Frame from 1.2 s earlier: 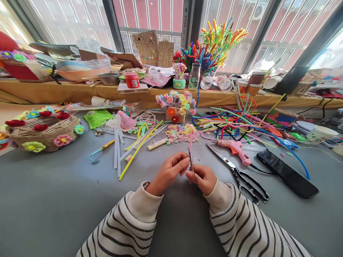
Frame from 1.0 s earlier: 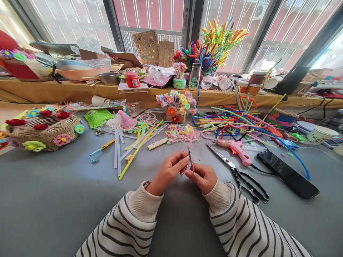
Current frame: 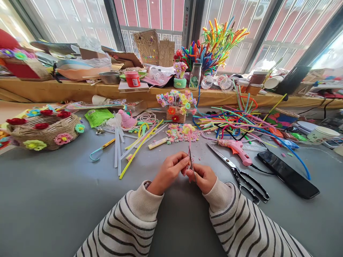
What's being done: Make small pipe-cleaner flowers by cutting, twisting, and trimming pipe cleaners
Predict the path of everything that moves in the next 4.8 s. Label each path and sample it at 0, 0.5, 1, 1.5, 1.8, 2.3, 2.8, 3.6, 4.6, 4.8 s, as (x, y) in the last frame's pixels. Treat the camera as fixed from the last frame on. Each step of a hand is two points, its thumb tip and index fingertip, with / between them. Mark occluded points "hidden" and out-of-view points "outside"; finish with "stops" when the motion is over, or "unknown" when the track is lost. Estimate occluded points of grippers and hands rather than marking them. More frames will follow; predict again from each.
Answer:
left hand: (190, 159)/(189, 167) (188, 156)/(187, 165) (188, 157)/(186, 166) (189, 159)/(188, 167) (189, 159)/(188, 167) (189, 159)/(187, 167) (190, 159)/(189, 168) (191, 161)/(189, 171) (189, 158)/(187, 161) (190, 159)/(185, 163)
right hand: (185, 171)/(190, 181) (187, 171)/(190, 183) (185, 171)/(194, 181) (186, 170)/(194, 181) (191, 169)/(188, 180) (191, 167)/(190, 179) (189, 165)/(195, 177) (191, 166)/(195, 178) (187, 169)/(192, 182) (187, 167)/(194, 180)

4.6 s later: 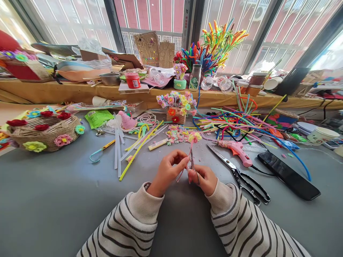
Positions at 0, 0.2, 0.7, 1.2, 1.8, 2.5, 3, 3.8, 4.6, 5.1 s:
yellow pipe-cleaner flower with pink stem: (191, 146) (191, 146) (191, 144) (188, 145) (189, 146) (191, 146) (192, 145) (194, 146) (190, 145) (179, 138)
left hand: (189, 159)/(187, 162) (190, 160)/(185, 164) (188, 158)/(184, 163) (188, 159)/(184, 164) (189, 160)/(185, 164) (190, 161)/(186, 165) (188, 159)/(185, 164) (190, 162)/(187, 166) (189, 160)/(186, 163) (179, 150)/(180, 153)

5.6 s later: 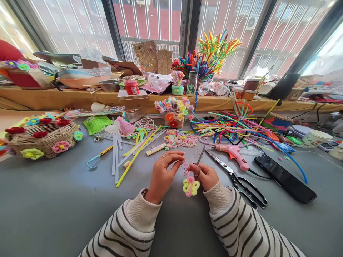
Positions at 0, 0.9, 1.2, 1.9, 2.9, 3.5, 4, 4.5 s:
small metal scissors: (198, 162) (203, 159) (200, 161) (190, 171) (191, 168) stops
yellow pipe-cleaner flower with pink stem: (189, 181) (189, 173) (184, 166) (185, 169) (181, 165) stops
left hand: (182, 162)/(185, 160) (191, 169)/(190, 170) (185, 163)/(184, 163) (185, 163)/(184, 165) (182, 165)/(183, 167) (184, 167)/(184, 168) (185, 165)/(183, 166) (186, 165)/(184, 166)
right hand: (191, 165)/(187, 172) (195, 161)/(189, 165) (196, 162)/(187, 170) (183, 178)/(192, 190) (184, 173)/(192, 186) stops

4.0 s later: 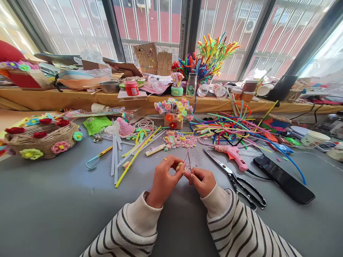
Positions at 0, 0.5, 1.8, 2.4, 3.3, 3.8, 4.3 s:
small metal scissors: (190, 167) (190, 167) (191, 165) (194, 164) (201, 161) (187, 179) (188, 177)
yellow pipe-cleaner flower with pink stem: (180, 166) (181, 167) (183, 173) (185, 172) (185, 167) stops
left hand: (184, 166)/(182, 167) (185, 166)/(183, 167) (186, 167)/(183, 169) (187, 168)/(184, 169) (185, 165)/(182, 163) (184, 164)/(181, 164) (183, 163)/(175, 159)
right hand: (184, 173)/(193, 186) (184, 173)/(193, 186) (185, 172)/(192, 186) (189, 169)/(193, 184) (196, 164)/(191, 174) (181, 188)/(183, 186) (179, 187)/(193, 188)

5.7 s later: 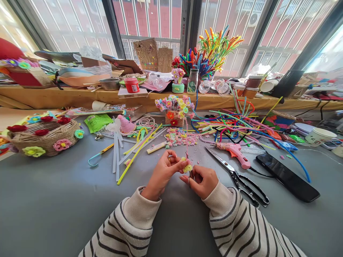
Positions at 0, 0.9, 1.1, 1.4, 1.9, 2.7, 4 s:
small metal scissors: (190, 174) (190, 172) (190, 171) (190, 172) (194, 164) (210, 154) (210, 154)
yellow pipe-cleaner flower with pink stem: (187, 166) (186, 165) (187, 165) (187, 165) (185, 162) (188, 166) (176, 156)
left hand: (187, 162)/(176, 159) (186, 162)/(176, 158) (186, 161)/(176, 158) (187, 162)/(176, 159) (184, 158)/(180, 157) (189, 166)/(187, 163) (174, 153)/(175, 150)
right hand: (182, 178)/(195, 183) (183, 175)/(195, 182) (185, 174)/(196, 182) (183, 175)/(196, 183) (188, 168)/(196, 179) (200, 156)/(199, 160) (204, 155)/(196, 162)

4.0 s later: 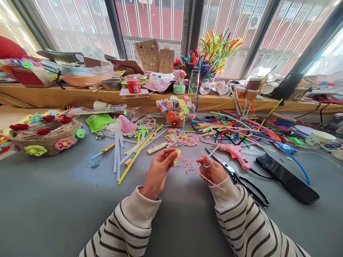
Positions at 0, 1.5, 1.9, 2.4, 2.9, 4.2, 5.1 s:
small metal scissors: (211, 155) (210, 155) (203, 159) (199, 163) (200, 164) (189, 173) (189, 171)
yellow pipe-cleaner flower with pink stem: (177, 156) (194, 159) (191, 165) (186, 163) (186, 164) (186, 158) (185, 155)
left hand: (175, 154)/(176, 151) (191, 167)/(190, 170) (193, 170)/(194, 171) (189, 164)/(189, 163) (191, 168)/(192, 168) (186, 161)/(185, 166) (186, 161)/(185, 166)
right hand: (205, 156)/(197, 163) (201, 156)/(197, 163) (196, 161)/(196, 170) (194, 167)/(190, 160) (194, 166)/(191, 162) (184, 181)/(188, 190) (183, 179)/(193, 189)

